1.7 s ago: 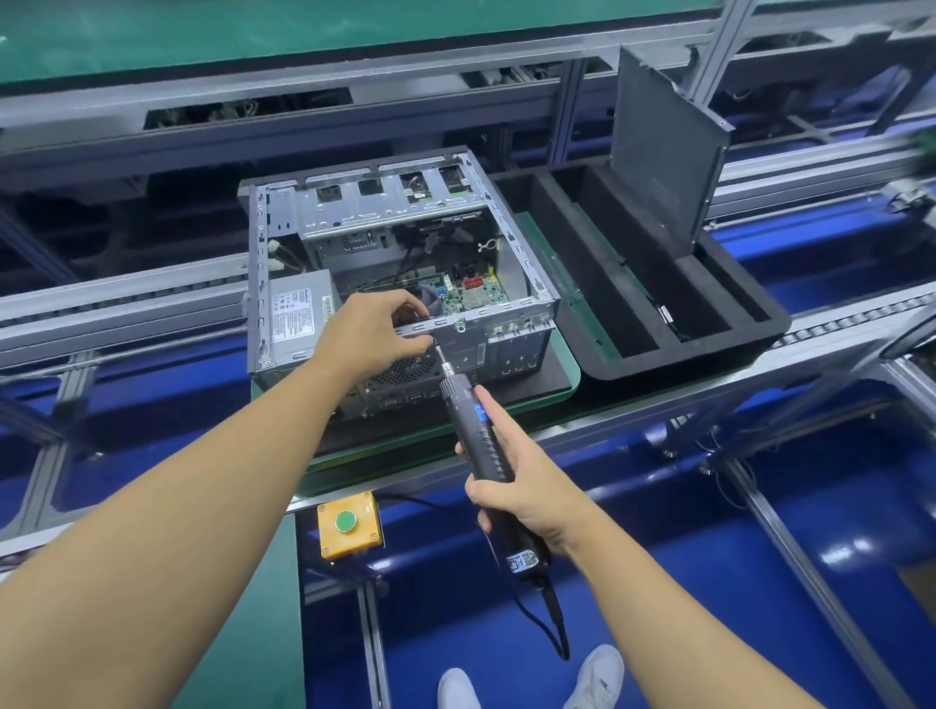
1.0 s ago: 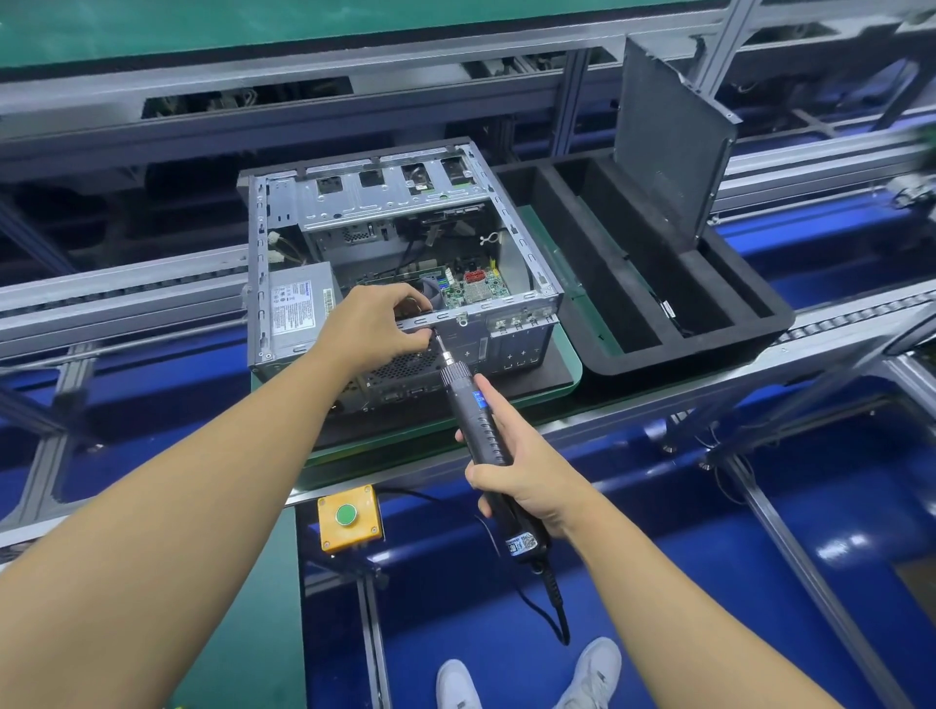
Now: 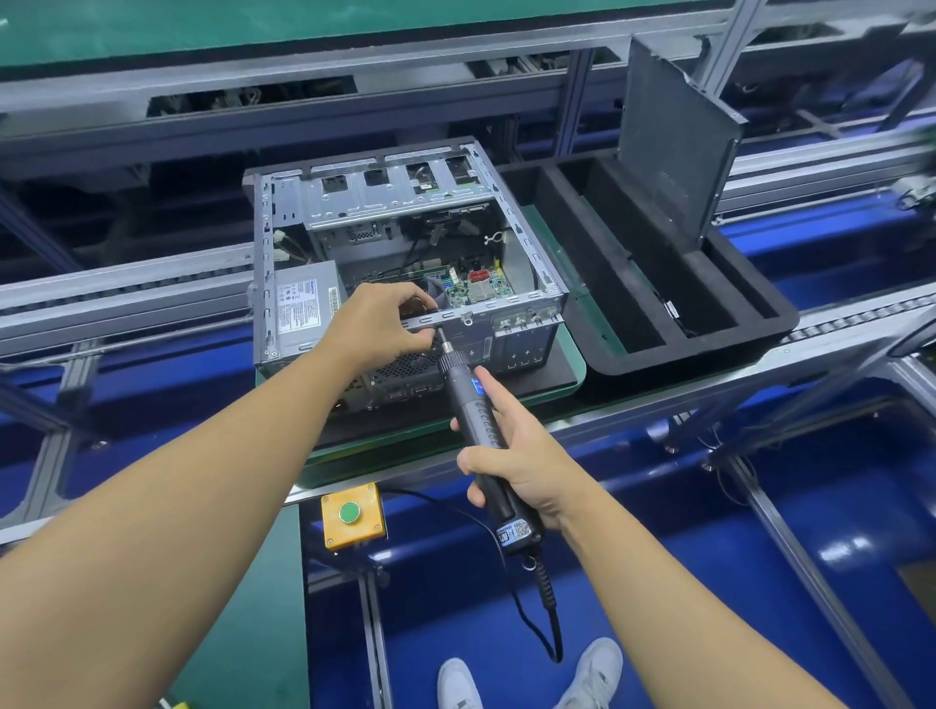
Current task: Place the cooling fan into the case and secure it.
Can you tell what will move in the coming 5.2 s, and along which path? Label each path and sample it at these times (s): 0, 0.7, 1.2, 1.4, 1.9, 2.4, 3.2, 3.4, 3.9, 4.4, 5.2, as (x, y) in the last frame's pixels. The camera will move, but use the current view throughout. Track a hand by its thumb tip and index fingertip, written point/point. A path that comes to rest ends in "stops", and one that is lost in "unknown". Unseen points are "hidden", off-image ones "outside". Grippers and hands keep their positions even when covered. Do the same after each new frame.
black electric screwdriver: (486, 441) (548, 436) (671, 322) (710, 294) (700, 290) (691, 294) (677, 289) (654, 322) (547, 402) (508, 471) (428, 511)
small screw: hidden hidden hidden hidden hidden hidden (600, 197) (576, 211) (482, 279) (432, 339) (388, 397)
left hand: (431, 335)/(435, 313) (440, 331)/(435, 312) (547, 209)/(577, 204) (614, 246)/(624, 245) (597, 319)/(597, 320) (595, 314)/(595, 317) (599, 193)/(611, 190) (574, 201)/(590, 209) (484, 244)/(508, 264) (393, 307)/(404, 329) (384, 353)/(358, 336)
right hand: (456, 464)/(470, 368) (518, 450)/(530, 351) (651, 315)/(640, 287) (694, 280)/(680, 256) (688, 296)/(675, 257) (677, 304)/(666, 264) (661, 316)/(644, 227) (633, 352)/(614, 249) (517, 436)/(509, 315) (480, 507)/(475, 389) (396, 534)/(421, 433)

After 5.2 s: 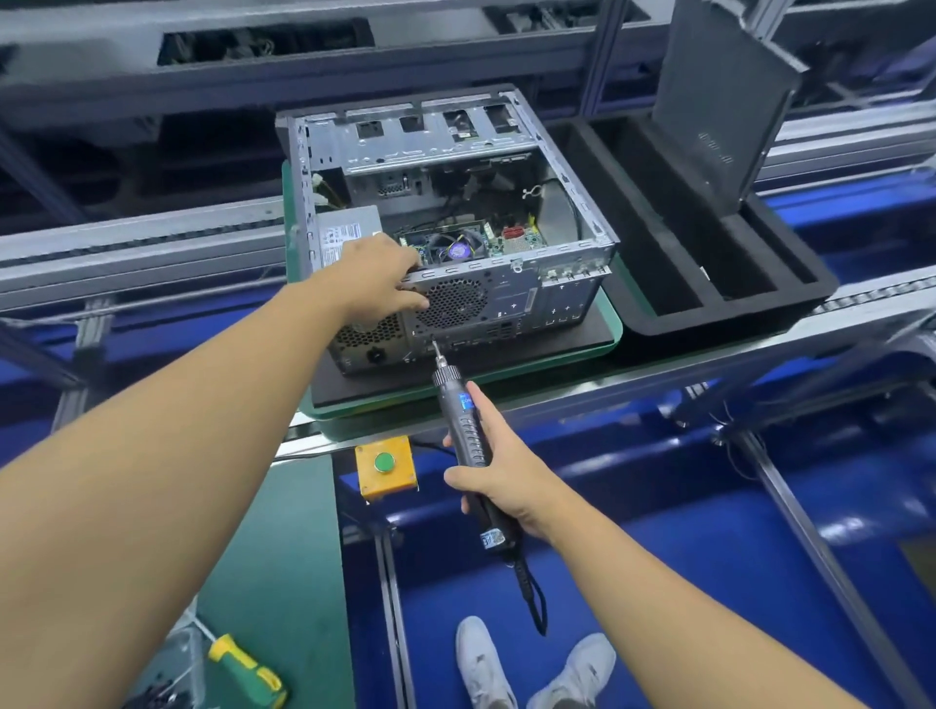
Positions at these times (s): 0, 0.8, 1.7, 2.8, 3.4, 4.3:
black electric screwdriver: (474, 456) (461, 447) (457, 445) (573, 406) (751, 257) (739, 246)
left hand: (429, 300)/(402, 282) (431, 297)/(410, 281) (432, 292)/(411, 283) (466, 229)/(475, 227) (667, 191)/(661, 205) (602, 280)/(606, 283)
right hand: (444, 477)/(465, 381) (433, 469)/(455, 376) (431, 464)/(455, 373) (545, 419)/(550, 330) (721, 269)/(719, 214) (721, 252)/(712, 212)

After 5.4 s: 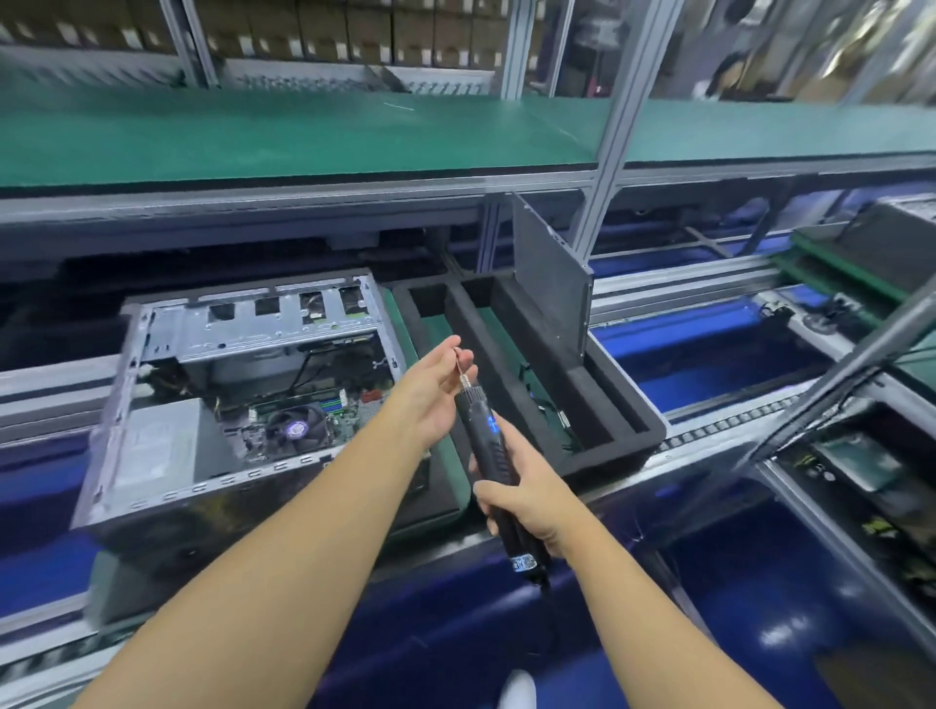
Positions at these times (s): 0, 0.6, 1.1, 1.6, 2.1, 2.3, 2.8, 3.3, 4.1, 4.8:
black electric screwdriver: (500, 475) (308, 604) (224, 654) (192, 692) (180, 701) (181, 699) (179, 697) (178, 687) (210, 675) (290, 517)
small screw: (456, 355) (327, 421) (260, 456) (201, 501) (187, 518) (185, 518) (187, 514) (194, 508) hidden hidden
left hand: (455, 353)/(462, 342) (323, 413)/(334, 403) (263, 435)/(281, 446) (203, 513)/(224, 460) (223, 497)/(225, 458) (220, 493)/(225, 459) (213, 493)/(226, 458) (218, 495)/(224, 456) (222, 489)/(224, 463) (253, 487)/(248, 452)
right hand: (474, 489)/(475, 412) (306, 598)/(340, 468) (240, 647)/(287, 492) (209, 686)/(249, 530) (192, 702)/(234, 549) (193, 701)/(233, 553) (183, 703)/(235, 549) (168, 694)/(240, 542) (219, 668)/(263, 523) (284, 501)/(300, 454)

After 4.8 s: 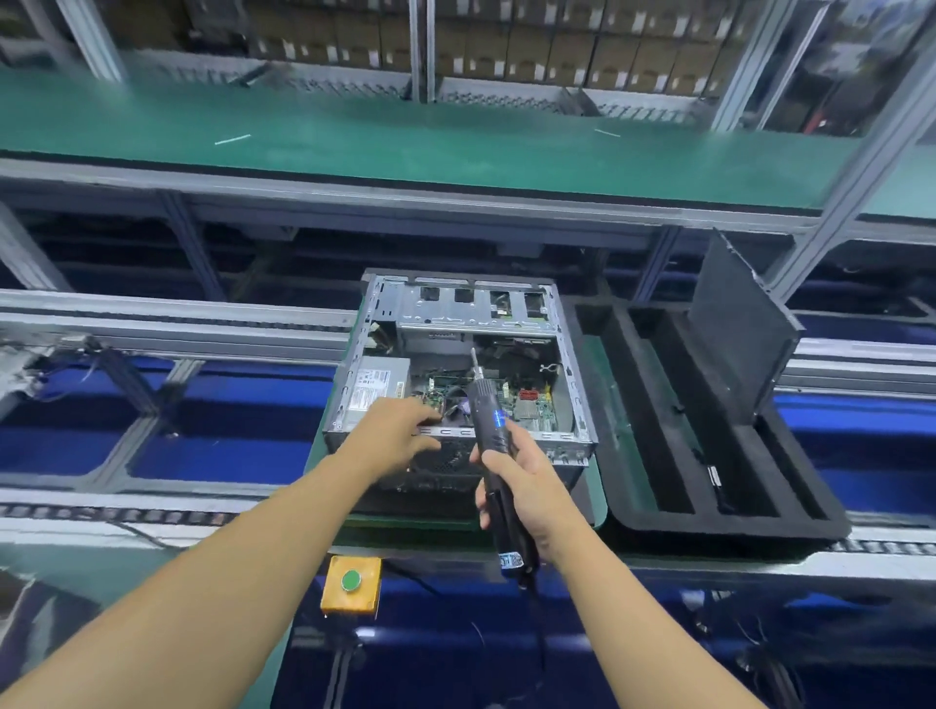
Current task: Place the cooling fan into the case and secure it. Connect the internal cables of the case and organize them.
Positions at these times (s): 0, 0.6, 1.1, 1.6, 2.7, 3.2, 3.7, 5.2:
black electric screwdriver: (499, 472) (454, 435) (217, 561) (187, 643) (250, 558) hidden hidden hidden
black cable with connectors: (706, 460) (706, 460) (706, 460) (706, 460) (706, 460) (706, 460) (684, 444) (694, 424)
left hand: (439, 441)/(438, 412) (409, 435)/(424, 420) (203, 549)/(230, 533) (189, 622)/(206, 607) (406, 370)/(426, 380) (560, 328)/(566, 337) (672, 379)/(680, 384) (709, 382)/(693, 360)
right hand: (476, 460)/(485, 426) (434, 444)/(412, 413) (205, 567)/(198, 543) (196, 630)/(200, 620) (436, 380)/(441, 393) (579, 338)/(576, 345) (727, 416)/(710, 410) (722, 360)/(726, 362)

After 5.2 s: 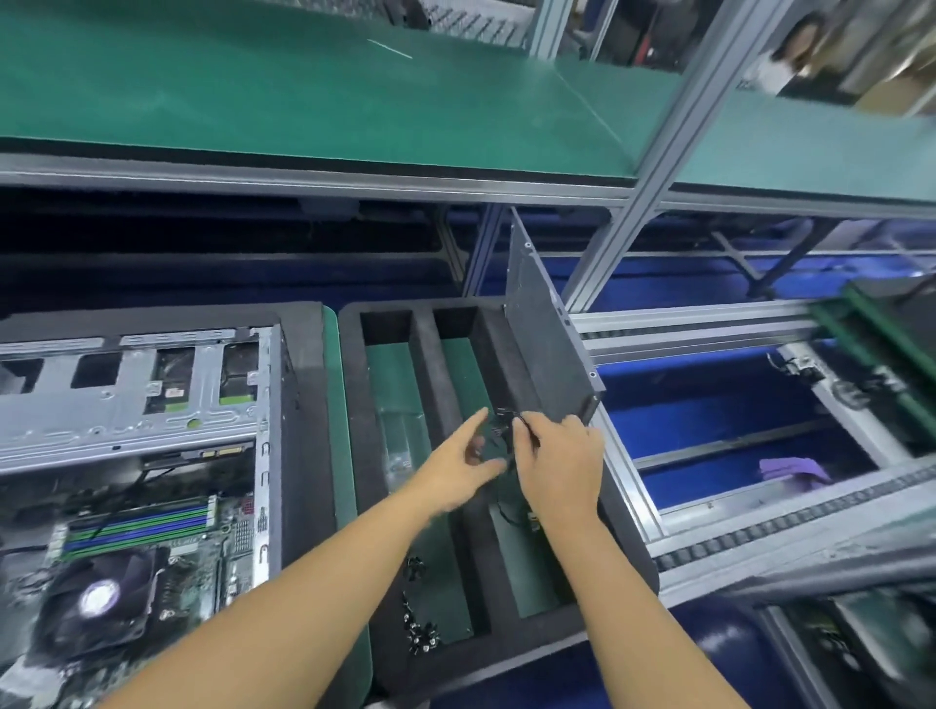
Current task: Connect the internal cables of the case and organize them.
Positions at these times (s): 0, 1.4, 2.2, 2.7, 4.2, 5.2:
black cable with connectors: (510, 465) (185, 610) (221, 589) (217, 569) (213, 569) (218, 510)
left hand: (506, 456)/(491, 413) (63, 466)/(105, 467) (166, 497)/(199, 495) (205, 499)/(205, 494) (215, 495)/(217, 468) (161, 468)/(177, 486)
right hand: (518, 427)/(523, 430) (159, 459)/(161, 453) (191, 479)/(169, 500) (218, 483)/(238, 462) (245, 466)/(233, 459) (201, 479)/(200, 483)

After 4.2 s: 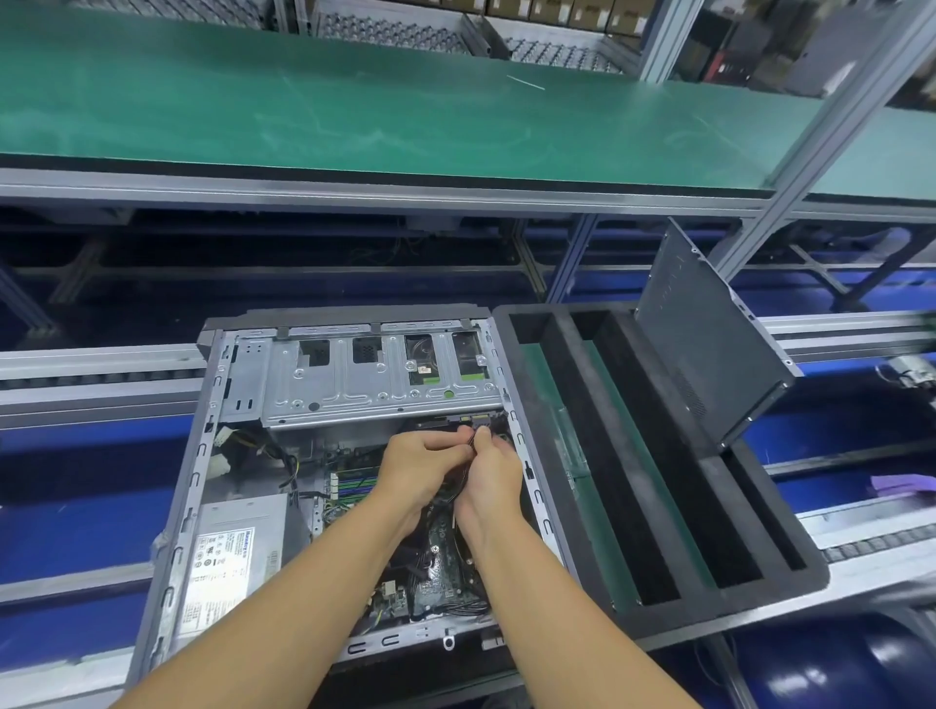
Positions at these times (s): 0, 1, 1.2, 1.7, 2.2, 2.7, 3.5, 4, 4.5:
black cable with connectors: (449, 519) (456, 469) (436, 439) (397, 469) (385, 439) (394, 445) (407, 442) (393, 440) (387, 442)
left hand: (474, 452)/(473, 430) (426, 429)/(438, 444) (397, 442)/(408, 448) (375, 428)/(394, 429) (343, 440)/(359, 437) (390, 453)/(361, 458) unknown
right hand: (477, 433)/(463, 428) (467, 438)/(470, 440) (431, 411)/(434, 413) (400, 480)/(408, 476) (400, 449)/(404, 456) (424, 443)/(425, 459) (431, 442)/(434, 453) (434, 451)/(431, 438) (410, 439)/(420, 443)

